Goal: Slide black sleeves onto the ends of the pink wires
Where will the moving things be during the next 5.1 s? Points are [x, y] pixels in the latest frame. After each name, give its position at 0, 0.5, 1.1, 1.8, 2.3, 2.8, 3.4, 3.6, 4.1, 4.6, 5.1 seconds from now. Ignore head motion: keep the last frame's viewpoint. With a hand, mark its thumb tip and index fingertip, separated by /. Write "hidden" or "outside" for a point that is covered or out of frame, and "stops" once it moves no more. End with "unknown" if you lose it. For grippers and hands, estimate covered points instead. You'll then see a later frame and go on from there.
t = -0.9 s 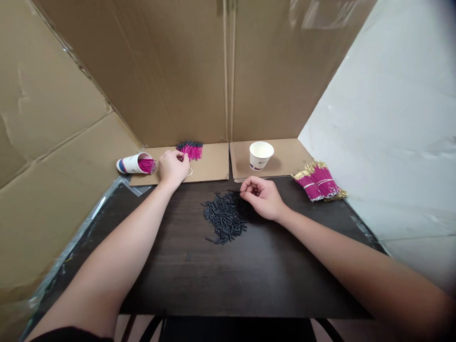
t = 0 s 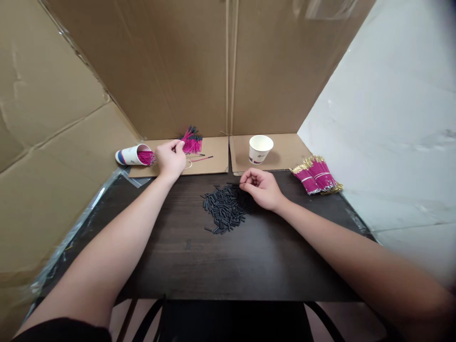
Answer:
small bunch of pink wires with black sleeves: [187, 137] [197, 139] [209, 153] [208, 156] [211, 147] [251, 167] [251, 171] [249, 174] [247, 176] stops
left hand: [181, 143]/[184, 145] [191, 144]/[193, 144] [204, 155]/[206, 155] [203, 157]/[207, 156] [210, 153]/[209, 151] [246, 178]/[247, 177] [231, 174]/[230, 176] [231, 175]/[231, 178] [243, 175]/[241, 170] [242, 172]/[239, 175] [238, 170]/[235, 172]
right hand: [240, 186]/[242, 185] [241, 186]/[242, 185] [240, 187]/[242, 185] [239, 188]/[241, 186] [238, 185]/[239, 183] [244, 172]/[239, 177] [245, 173]/[250, 183] [245, 176]/[251, 186] stops

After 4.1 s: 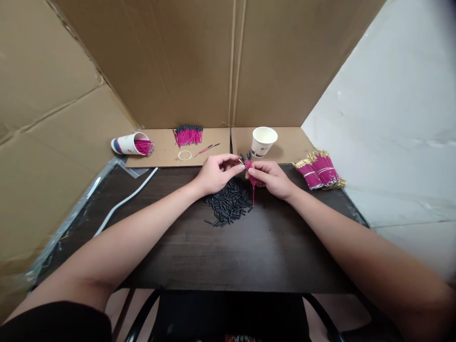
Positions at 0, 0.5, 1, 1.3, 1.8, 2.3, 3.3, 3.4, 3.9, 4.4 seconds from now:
left hand: [244, 168]/[243, 163] [243, 164]/[240, 167] [240, 162]/[237, 164] [248, 171]/[243, 172] [243, 170]/[239, 172] [239, 166]/[236, 167] stops
right hand: [247, 170]/[248, 180] [244, 170]/[244, 177] [243, 170]/[244, 176] [243, 173]/[246, 179] [244, 169]/[244, 176] [244, 168]/[246, 174] [246, 166]/[248, 173] [246, 165]/[249, 172] [248, 165]/[251, 173] [249, 163]/[252, 170]

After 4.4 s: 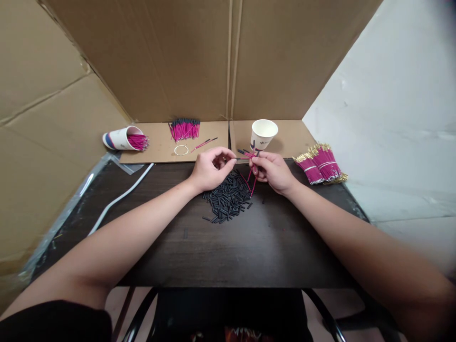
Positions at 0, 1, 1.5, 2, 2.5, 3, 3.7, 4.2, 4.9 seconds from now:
small bunch of pink wires with black sleeves: [251, 159] [253, 156] [248, 157] [244, 159] [228, 147] [235, 161] [235, 162] [238, 164] [238, 163]
pink wire with black sleeve: [254, 187] [253, 187] [243, 186] [244, 198] stops
left hand: [236, 161]/[234, 160] [236, 161]/[234, 155] [250, 160]/[247, 163] [248, 157]/[247, 160] [233, 142]/[231, 148] [242, 166]/[240, 168] stops
right hand: [248, 158]/[251, 165] [249, 156]/[252, 164] [248, 160]/[248, 168] [243, 166]/[245, 175] [243, 166]/[247, 173] [246, 161]/[250, 165] [246, 160]/[251, 165] [244, 162]/[249, 167] [257, 150]/[257, 154]

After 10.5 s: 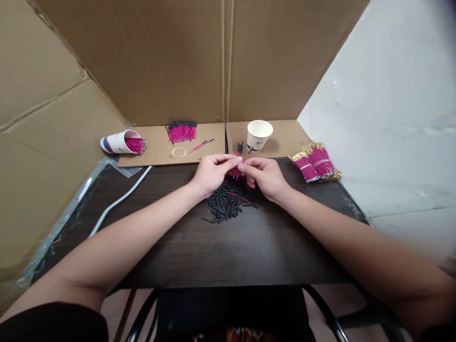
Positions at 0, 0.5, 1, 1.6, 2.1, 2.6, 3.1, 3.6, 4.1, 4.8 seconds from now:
small bunch of pink wires with black sleeves: [239, 160] [240, 161] [240, 161] [242, 162] [242, 162] [242, 165] [230, 155] hidden hidden hidden
left hand: [245, 160]/[242, 159] [246, 162]/[243, 161] [246, 163]/[244, 166] [246, 163]/[244, 166] [247, 163]/[244, 166] [249, 168]/[245, 171] [235, 154]/[234, 158] unknown

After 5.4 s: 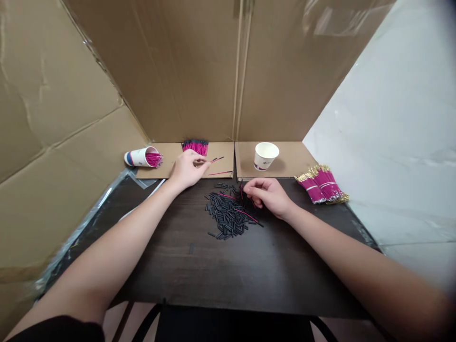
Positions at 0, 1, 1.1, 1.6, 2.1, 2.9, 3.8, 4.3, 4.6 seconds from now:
pair of pink wires with black sleeves: [212, 161] [209, 163] [208, 163] [214, 166] [221, 171] [221, 172] hidden hidden hidden
left hand: [208, 162]/[206, 162] [204, 167]/[203, 170] [203, 168]/[202, 170] [212, 165]/[212, 168] [219, 172]/[218, 173] [217, 173]/[215, 176] [194, 145]/[186, 148] [203, 151]/[201, 152] [226, 192]/[225, 191]
right hand: [243, 189]/[246, 192] [243, 190]/[245, 192] [243, 190]/[246, 192] [243, 189]/[245, 193] [243, 191]/[245, 193] [242, 191]/[244, 194] [242, 191]/[244, 194] [246, 186]/[248, 190] [247, 201]/[255, 203]

